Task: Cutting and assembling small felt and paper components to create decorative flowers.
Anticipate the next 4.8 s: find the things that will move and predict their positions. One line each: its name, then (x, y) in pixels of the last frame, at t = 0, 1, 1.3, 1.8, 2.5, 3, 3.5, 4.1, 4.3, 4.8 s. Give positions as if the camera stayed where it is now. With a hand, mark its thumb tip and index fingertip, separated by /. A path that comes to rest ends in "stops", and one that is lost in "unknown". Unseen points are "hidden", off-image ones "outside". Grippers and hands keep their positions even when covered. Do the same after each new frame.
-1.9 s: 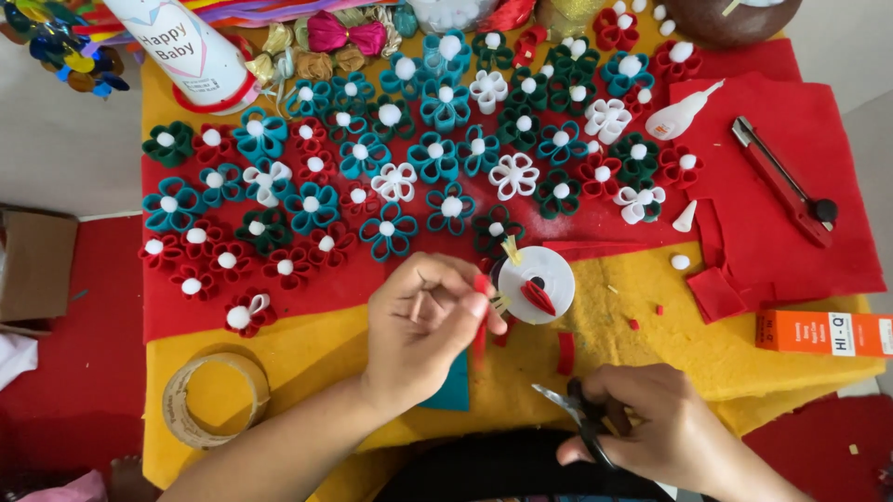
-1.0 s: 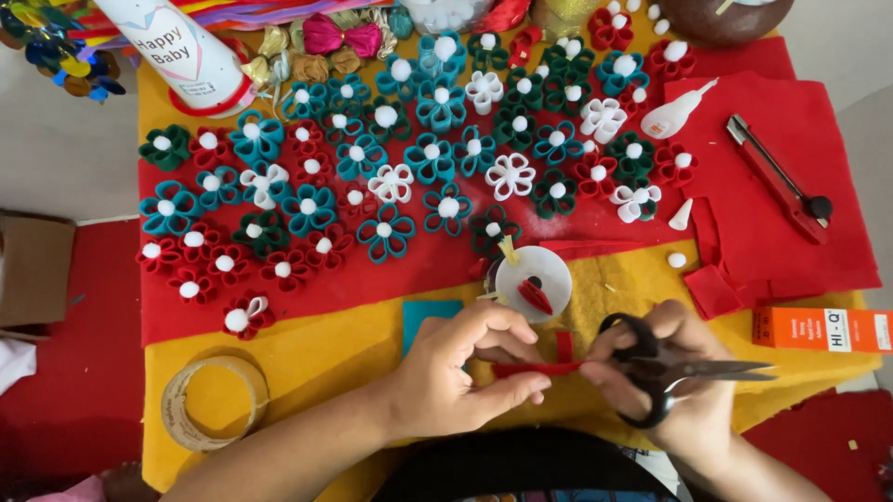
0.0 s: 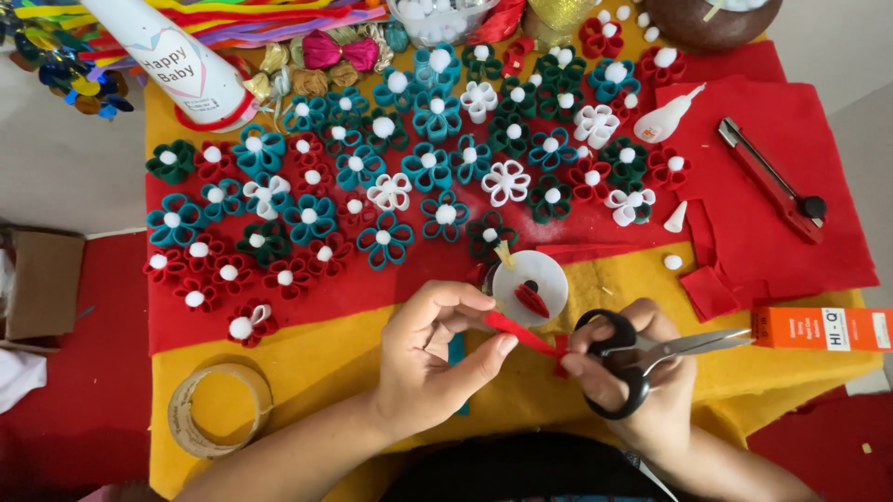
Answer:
black-handled scissors: (645, 357) (571, 385) (586, 372) (575, 383) (553, 382) (551, 373) (625, 363) (626, 356) (620, 355) (703, 338)
long red felt strip: (526, 336) (522, 337) (514, 321) (528, 331) (525, 331) (524, 331) (528, 349) (533, 357) (550, 369) (565, 326)
left hand: (509, 344)/(489, 310) (529, 355)/(512, 326) (523, 349)/(509, 310) (531, 358)/(522, 308) (533, 356)/(517, 307) (535, 357)/(515, 300) (537, 384)/(518, 348) (508, 369)/(524, 392) (513, 384)/(528, 409) (553, 414)/(531, 396)
right hand: (569, 359)/(612, 344) (551, 438)/(576, 392) (579, 436)/(590, 392) (567, 440)/(577, 394) (541, 426)/(558, 396) (537, 422)/(569, 389) (596, 415)/(582, 368) (576, 400)/(581, 362) (557, 385)/(581, 348) (620, 333)/(656, 315)

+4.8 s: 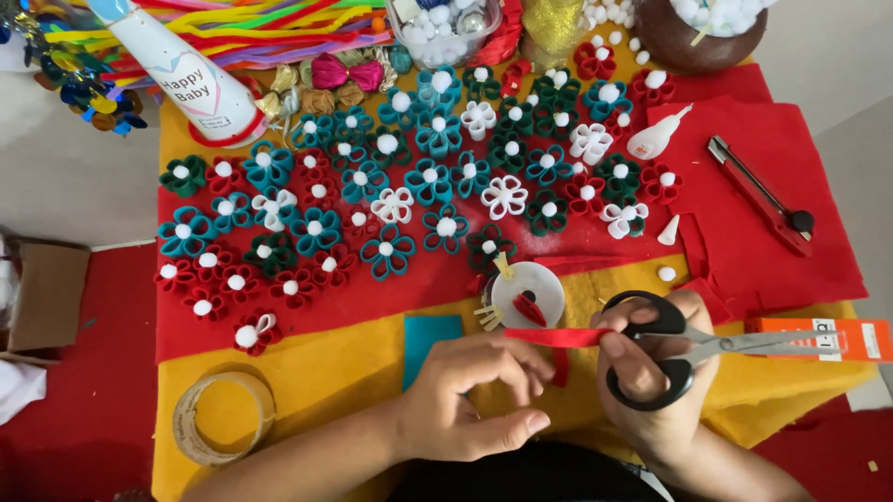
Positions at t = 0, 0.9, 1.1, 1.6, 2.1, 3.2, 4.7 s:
black-handled scissors: (691, 347) (564, 390) (549, 395) stops
long red felt strip: (558, 336) (496, 317) (497, 313) (500, 315) (500, 316) (508, 329) (517, 346)
left hand: (546, 420)/(525, 403) (516, 357)/(500, 309) (518, 357)/(501, 298) (519, 353)/(501, 297) (522, 354)/(502, 299) (528, 362)/(508, 305) (526, 373)/(521, 309)
right hand: (612, 343)/(646, 325) (551, 442)/(555, 402) (547, 451)/(554, 412) (536, 441)/(549, 413) (533, 434)/(566, 407) (538, 435)/(569, 404) (544, 433)/(537, 403)

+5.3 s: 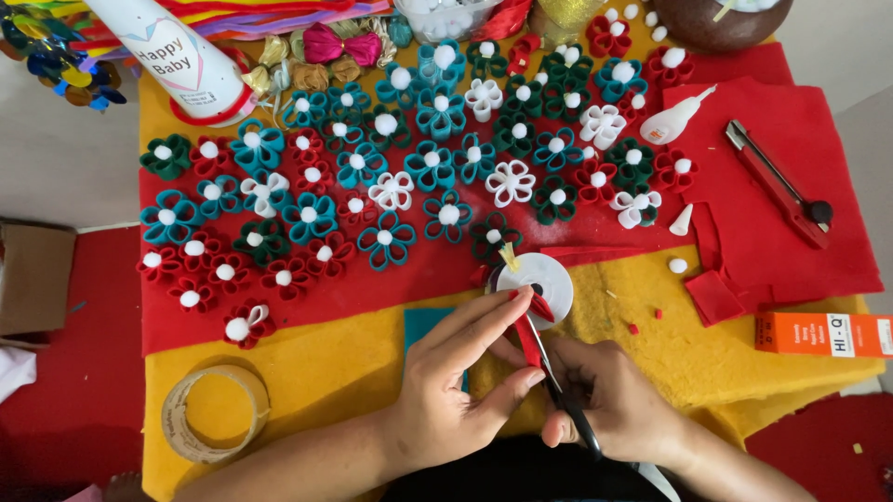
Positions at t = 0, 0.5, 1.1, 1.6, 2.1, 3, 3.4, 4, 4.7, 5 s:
black-handled scissors: (554, 385) (554, 385) (551, 395) (551, 395) (555, 398) (670, 343) (669, 281) (674, 289) stops
long red felt strip: (527, 342) (526, 335) (520, 348) (522, 351) (529, 353) (477, 314) (475, 299) (478, 296) (498, 309) (512, 302)
short red felt scrap: hidden hidden hidden hidden hidden (560, 360) (560, 360) (565, 361) (571, 362) (604, 332)
left hand: (539, 369)/(526, 300) (535, 376)/(496, 300) (525, 352)/(510, 368) (530, 353)/(513, 367) (533, 358)/(520, 368) (474, 322)/(471, 317) (464, 310)/(453, 291) (467, 308)/(455, 292) (484, 323)/(475, 309) (496, 325)/(498, 322)
right hand: (553, 432)/(554, 400) (549, 433)/(562, 398) (545, 439)/(550, 404) (543, 437)/(550, 400) (543, 439)/(566, 400) (645, 371)/(688, 343) (675, 321)/(709, 291) (512, 341)/(518, 312) (565, 385)/(589, 395) (620, 349)/(630, 313)

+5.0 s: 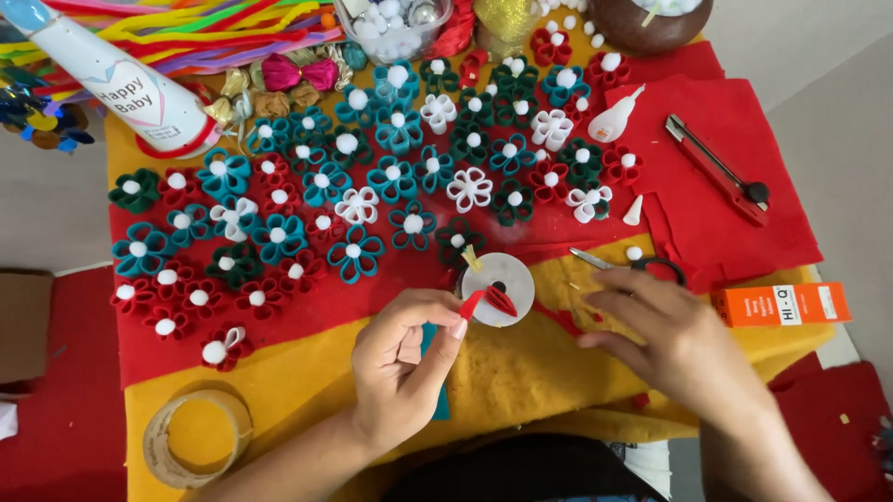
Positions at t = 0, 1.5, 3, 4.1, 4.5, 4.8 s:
black-handled scissors: (628, 271) (570, 401) (610, 282) (603, 271) stops
long red felt strip: (472, 303) (537, 355) (492, 311) (519, 332) (530, 365) (522, 372)
left hand: (458, 326)/(459, 323) (518, 383)/(480, 310) (464, 326)/(441, 288) (493, 351)/(469, 305) (517, 374)/(501, 351) (515, 368)/(493, 336)
right hand: (585, 339)/(591, 303) (580, 452)/(565, 416) (622, 302)/(619, 287) (541, 361)/(537, 321) (540, 365)/(539, 346) (532, 375)/(522, 361)

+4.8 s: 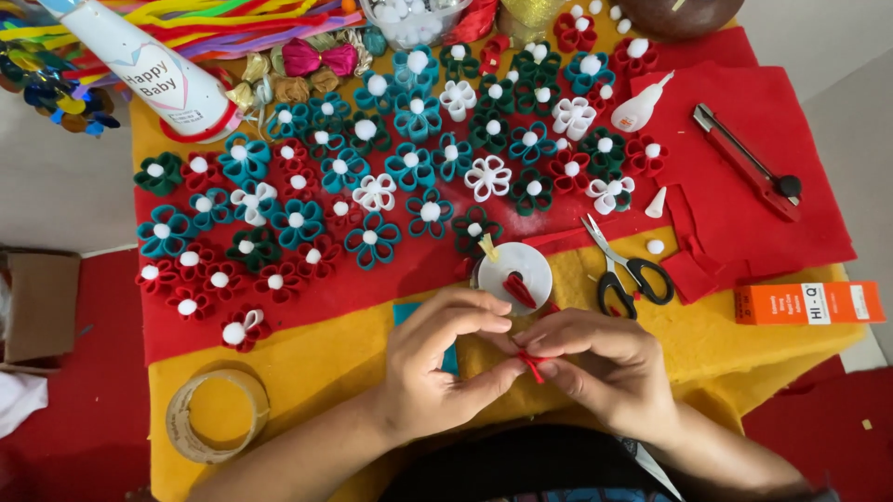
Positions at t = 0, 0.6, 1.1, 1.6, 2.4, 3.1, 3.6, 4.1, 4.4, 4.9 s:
long red felt strip: (532, 364) (532, 355) (534, 365) (528, 355) (526, 347) (529, 318) (549, 307) (577, 308) stops
left hand: (524, 360)/(503, 327) (523, 362)/(517, 349) (534, 378)/(519, 355) (517, 356)/(519, 349) (529, 356)/(515, 348) (515, 330)/(511, 326) (478, 313)/(485, 316) (445, 305)/(452, 308) (435, 296)/(442, 288) (438, 265)/(433, 257)
right hand: (542, 368)/(532, 353) (556, 372)/(533, 345) (542, 372)/(535, 357) (539, 382)/(545, 354) (538, 359)/(532, 336) (537, 324)/(540, 316) (570, 314)/(573, 307) (592, 315)/(596, 307) (665, 389)/(665, 387) outside

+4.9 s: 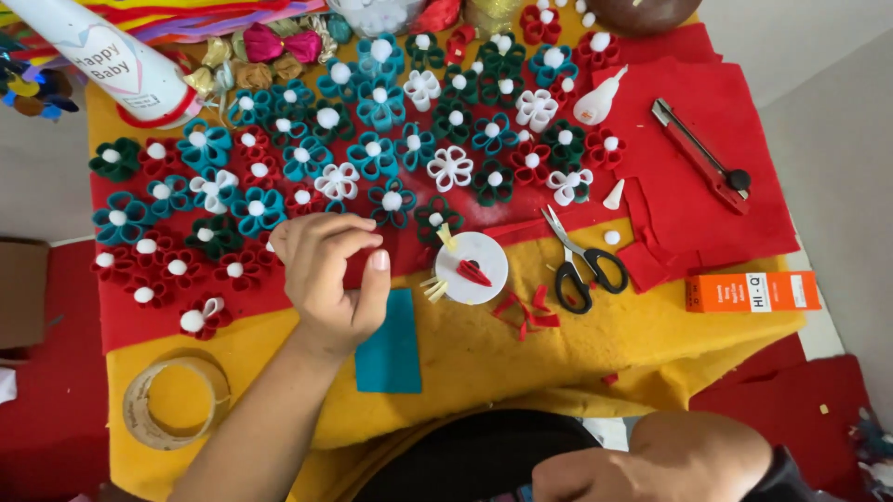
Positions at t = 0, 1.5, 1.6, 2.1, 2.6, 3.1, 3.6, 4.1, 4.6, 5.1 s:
black-handled scissors: (578, 259) (578, 259) (578, 259) (578, 259) (578, 259) (580, 260) (628, 243) (568, 359) (593, 336) (560, 419)
teal felt rectangle: (389, 346) (389, 346) (389, 346) (389, 346) (389, 346) (395, 351) (370, 339) (465, 408) (476, 374) (445, 359)
left hand: (385, 252)/(382, 245) (292, 248)/(358, 238) (287, 249)/(344, 240) (316, 244)/(351, 239) (387, 327)/(349, 302) (374, 340)/(381, 335) (363, 361)/(377, 370) (454, 407)/(469, 406) (467, 396)/(468, 367) (424, 401)/(446, 376)
right hand: (579, 496)/outside (606, 268)/(617, 280) (593, 279)/(599, 284) (581, 285)/(562, 277) (616, 285)/(595, 283) (579, 295)/(609, 271) (622, 274)/(642, 256) (519, 394)/(537, 357) (533, 357)/(549, 339) (569, 466)/(532, 426)

